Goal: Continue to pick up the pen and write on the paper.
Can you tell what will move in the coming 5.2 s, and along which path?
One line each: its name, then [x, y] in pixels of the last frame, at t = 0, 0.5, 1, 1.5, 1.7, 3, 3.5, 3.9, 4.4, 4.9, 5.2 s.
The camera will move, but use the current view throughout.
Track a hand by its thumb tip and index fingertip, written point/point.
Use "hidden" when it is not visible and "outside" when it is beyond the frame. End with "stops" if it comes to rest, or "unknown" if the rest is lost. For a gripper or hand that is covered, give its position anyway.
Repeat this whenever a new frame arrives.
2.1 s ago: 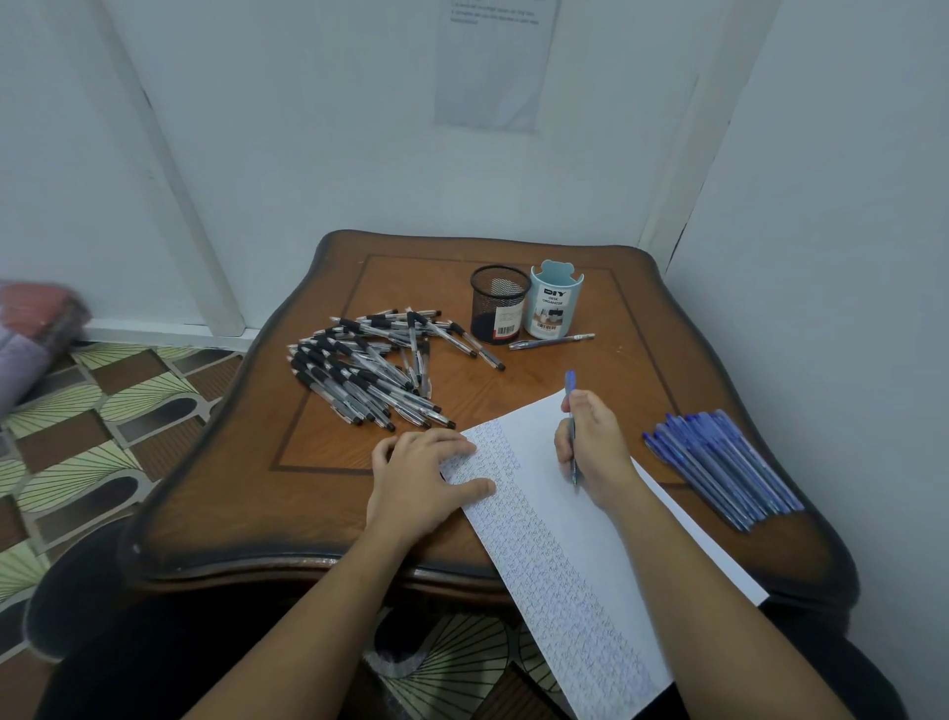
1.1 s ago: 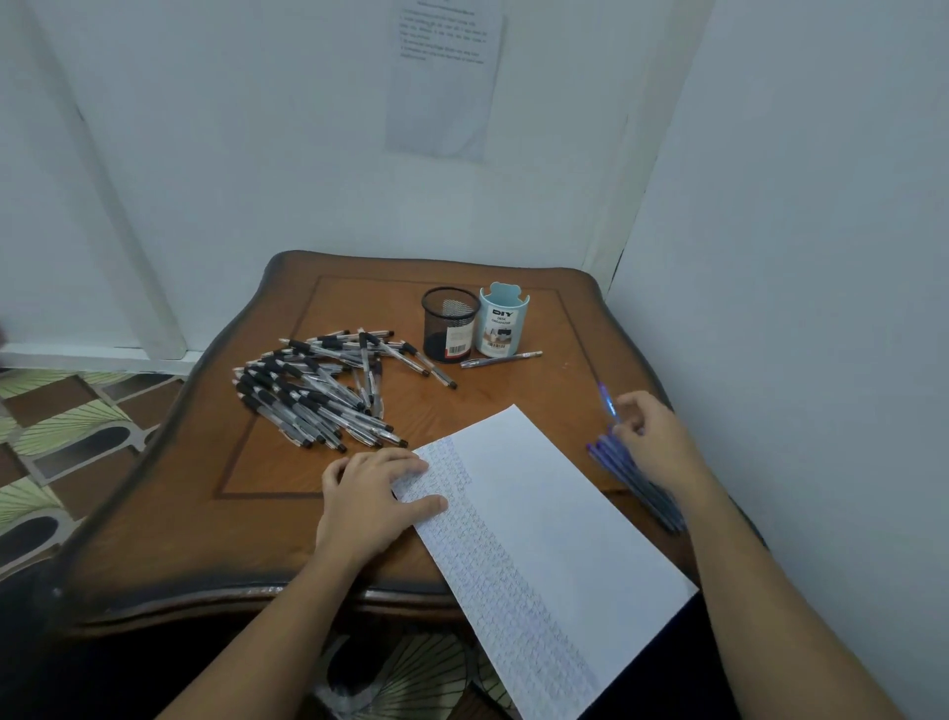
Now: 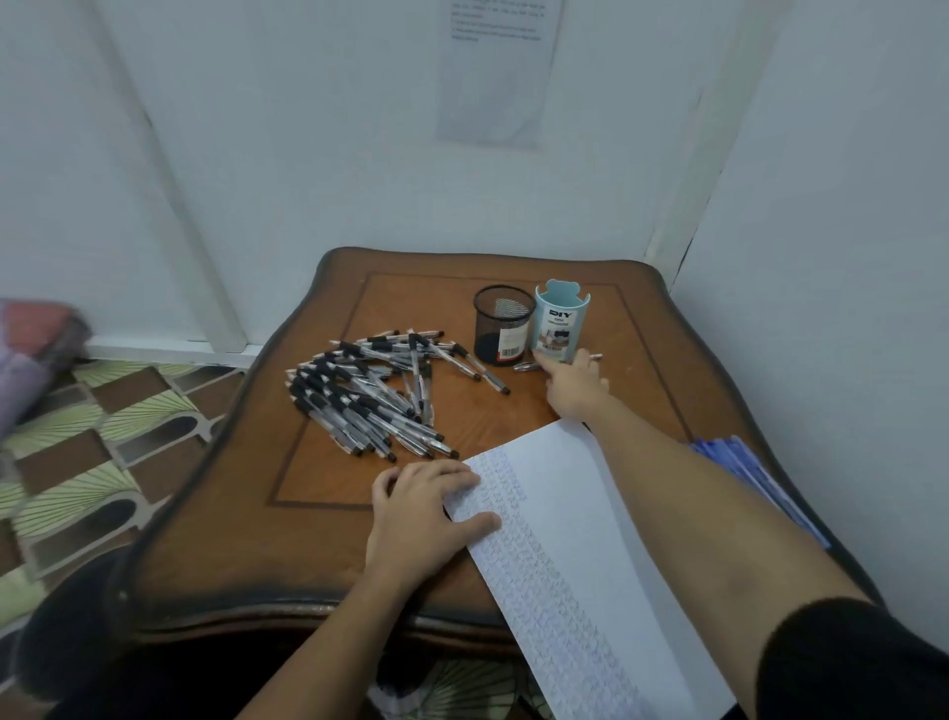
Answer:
clear silver pen: [560, 361] [549, 369] [596, 419] [583, 427] [576, 428] [581, 476] [585, 473] [584, 473] [584, 474] [589, 471] [619, 462]
clear pen cap: [525, 367] [528, 365] [531, 414] [521, 417] stops
right hand: [555, 381]/[533, 350] [541, 371]/[541, 370] [541, 415]/[559, 422] [573, 397]/[560, 390] [579, 413]/[542, 408] [532, 472]/[553, 495] [539, 470]/[557, 492] [540, 475]/[562, 494] [538, 472]/[556, 493] [541, 470]/[562, 491] [600, 412]/[566, 443]

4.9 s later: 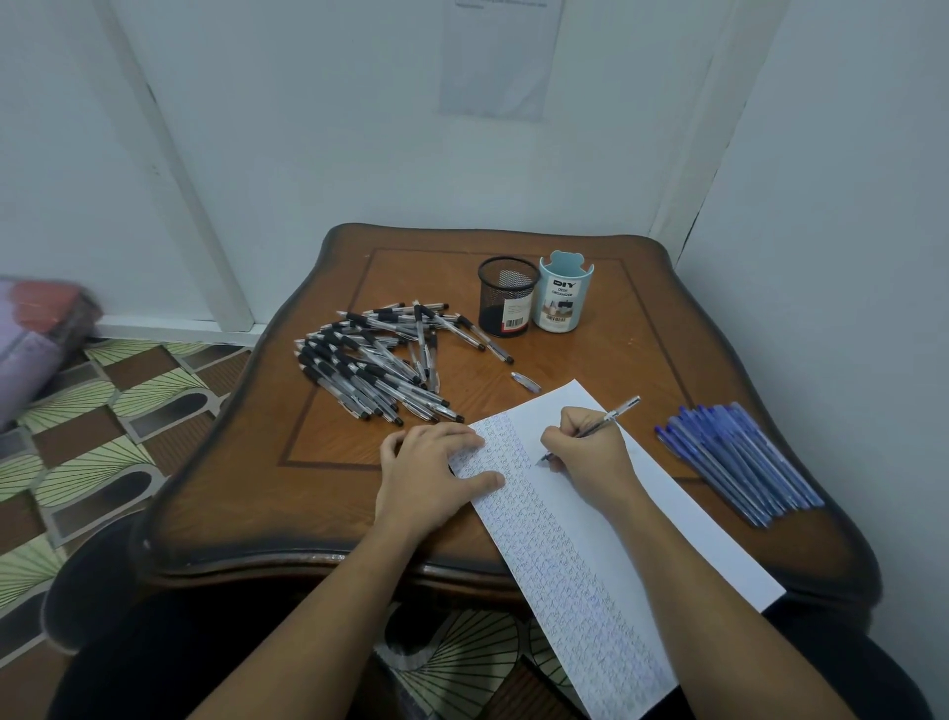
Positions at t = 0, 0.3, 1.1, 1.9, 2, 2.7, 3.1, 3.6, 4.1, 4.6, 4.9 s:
clear silver pen: [592, 428] [620, 415] [556, 404] [587, 433] [581, 433] [528, 433] [532, 430] [611, 415] [743, 439] [742, 451] [742, 451]
clear pen cap: [526, 383] [526, 383] [516, 386] [478, 437] [478, 437] [474, 438] [484, 440] [568, 398] hidden hidden hidden
left hand: [505, 465]/[485, 432] [506, 466]/[485, 433] [498, 460]/[482, 426] [463, 436]/[473, 435] [463, 434]/[474, 436] [463, 431]/[473, 433] [463, 432]/[471, 443] [493, 467]/[484, 434] [499, 471]/[473, 427] [490, 467]/[464, 421] [489, 469]/[460, 423]
right hand: [545, 434]/[565, 453] [603, 373]/[569, 405] [529, 384]/[524, 388] [540, 429]/[548, 430] [534, 429]/[542, 431] [519, 416]/[486, 427] [526, 423]/[543, 426] [626, 422]/[612, 419] [745, 445]/[738, 443] [562, 395]/[548, 393] [450, 418]/[449, 413]

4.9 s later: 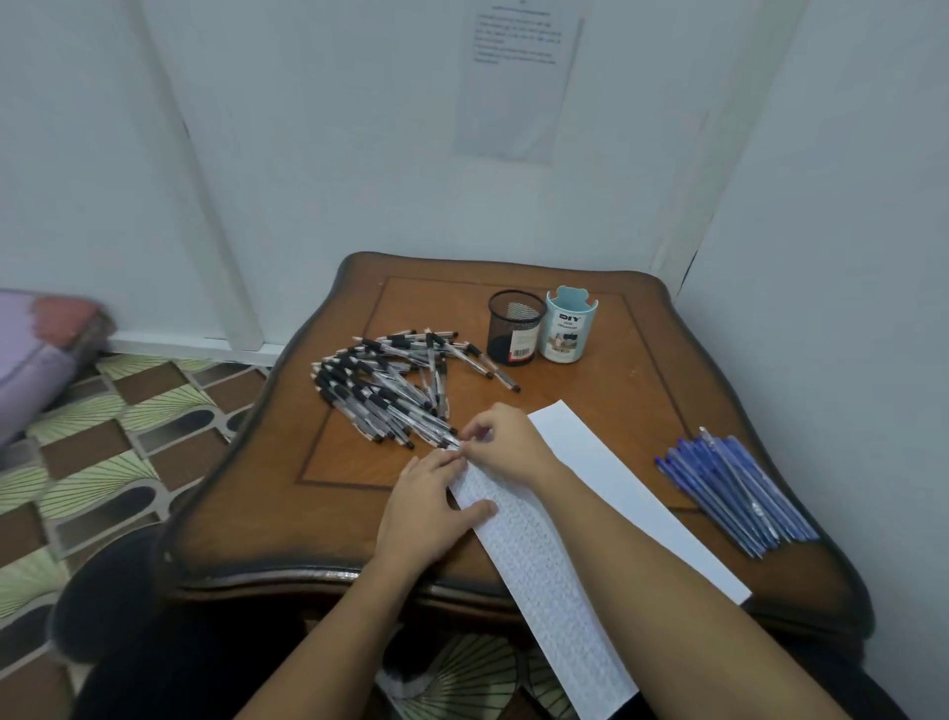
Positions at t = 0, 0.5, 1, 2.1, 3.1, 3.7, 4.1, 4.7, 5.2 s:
black-grip click pen: [437, 432] [536, 406] [620, 452] [599, 460] [579, 468] stops
left hand: [498, 494]/[469, 448] [494, 492]/[465, 446] [499, 495]/[474, 449] [502, 511]/[478, 455] [499, 525]/[482, 469] stops
right hand: [460, 443]/[458, 438] [573, 378]/[570, 378] [606, 379]/[613, 408] [545, 434]/[548, 461] [533, 468]/[559, 489] [533, 470]/[560, 485] stops

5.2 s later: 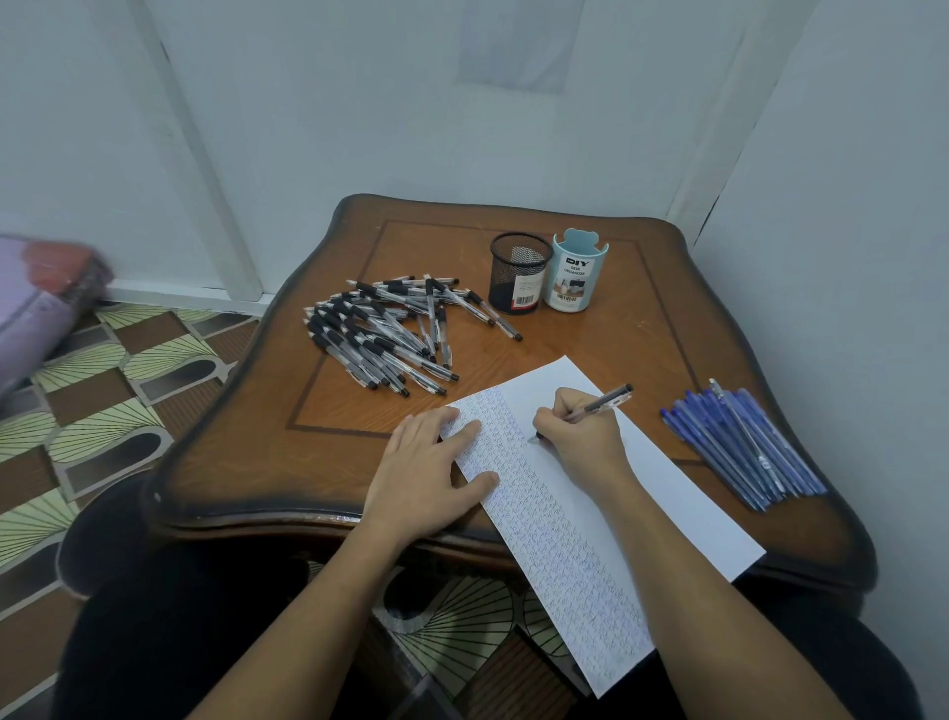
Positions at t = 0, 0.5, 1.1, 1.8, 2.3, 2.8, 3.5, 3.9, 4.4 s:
black-grip click pen: [583, 413] [614, 405] [583, 398] [593, 366] stops
black-grip click pen: [424, 362] [424, 362] [424, 362] [424, 362] [423, 362] [544, 338] [543, 375] [555, 413] [548, 413]
left hand: [493, 471]/[479, 416] [493, 472]/[479, 417] [493, 470]/[480, 414] [463, 465]/[455, 417] [459, 468]/[449, 413] stops
right hand: [538, 416]/[565, 433] [572, 388]/[569, 411] [578, 361]/[555, 366] [586, 360]/[582, 352] [445, 373]/[447, 377] [562, 293]/[559, 284] [541, 348]/[523, 375] [504, 399]/[521, 425] [506, 416]/[528, 437]

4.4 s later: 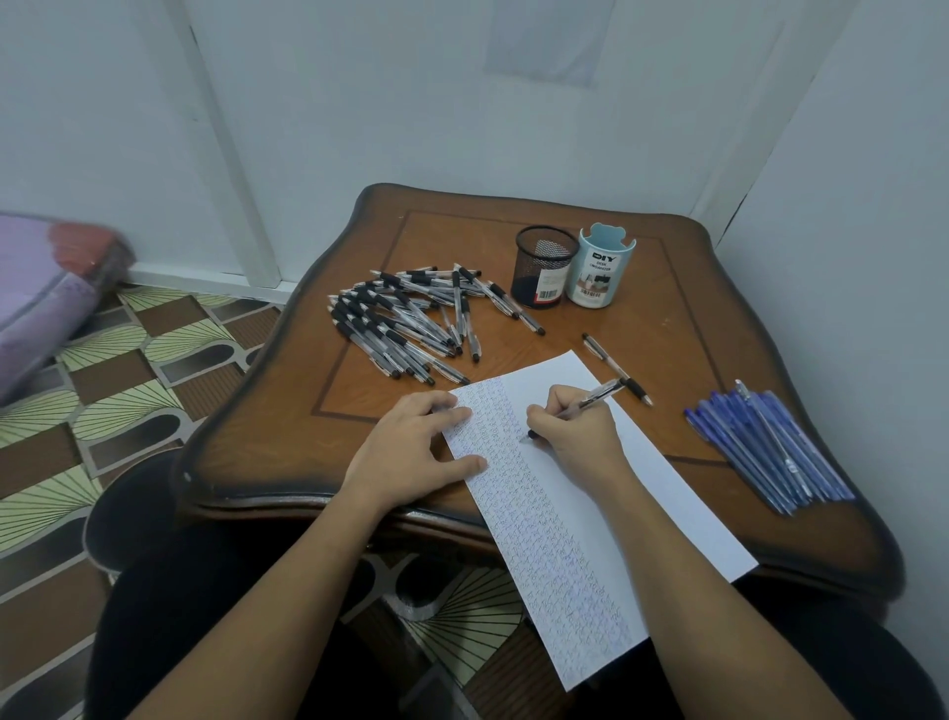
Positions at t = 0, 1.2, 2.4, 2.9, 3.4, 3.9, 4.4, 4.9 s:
black-grip click pen: [575, 408] [580, 410] [590, 402] [589, 401] [629, 347] [629, 363] stops
black-grip click pen: [434, 362] [434, 362] [434, 362] [434, 362] [434, 362] [435, 362] [564, 324] [587, 363]
right hand: [530, 410]/[552, 431] [535, 408]/[553, 428] [595, 357]/[568, 372] [583, 375]/[564, 380] [624, 344]/[618, 332] [451, 375]/[452, 379] [583, 285]/[579, 264] [613, 314]/[557, 339]

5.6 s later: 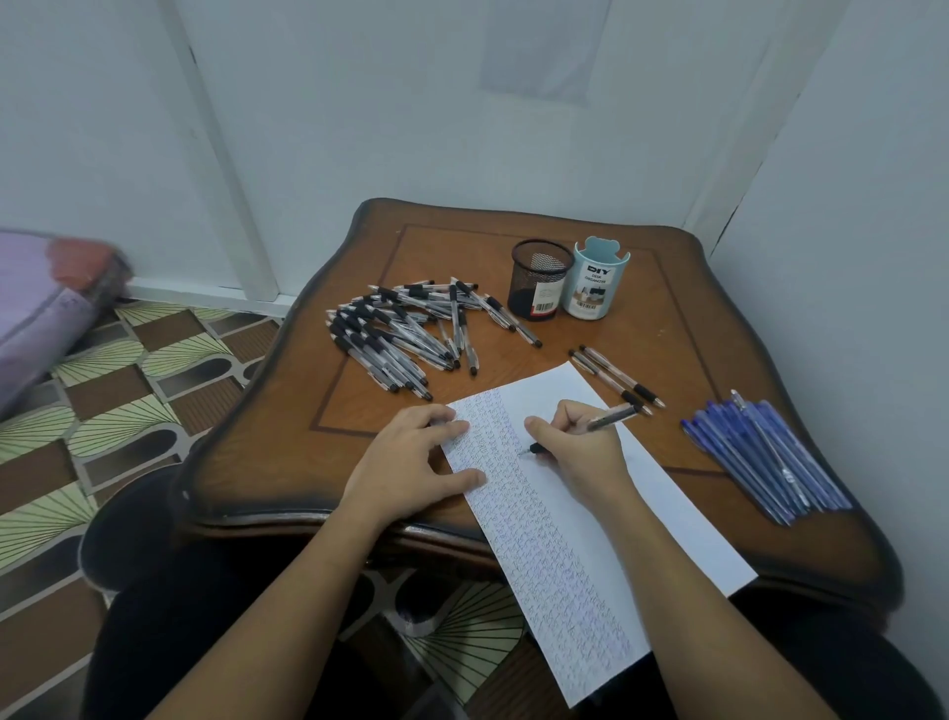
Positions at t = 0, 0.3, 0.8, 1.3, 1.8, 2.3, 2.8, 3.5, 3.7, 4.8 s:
black-grip click pen: [584, 429] [580, 428] [580, 427] [581, 428] [581, 428] [582, 427] [585, 428] [590, 429] [586, 425] [643, 376]
right hand: [526, 418]/[550, 441] [536, 430]/[556, 447] [536, 426]/[555, 444] [539, 427]/[560, 447] [537, 428]/[557, 446] [539, 426]/[558, 445] [544, 429]/[565, 443] [593, 379]/[569, 397] [583, 389]/[561, 401] [522, 336]/[535, 330]

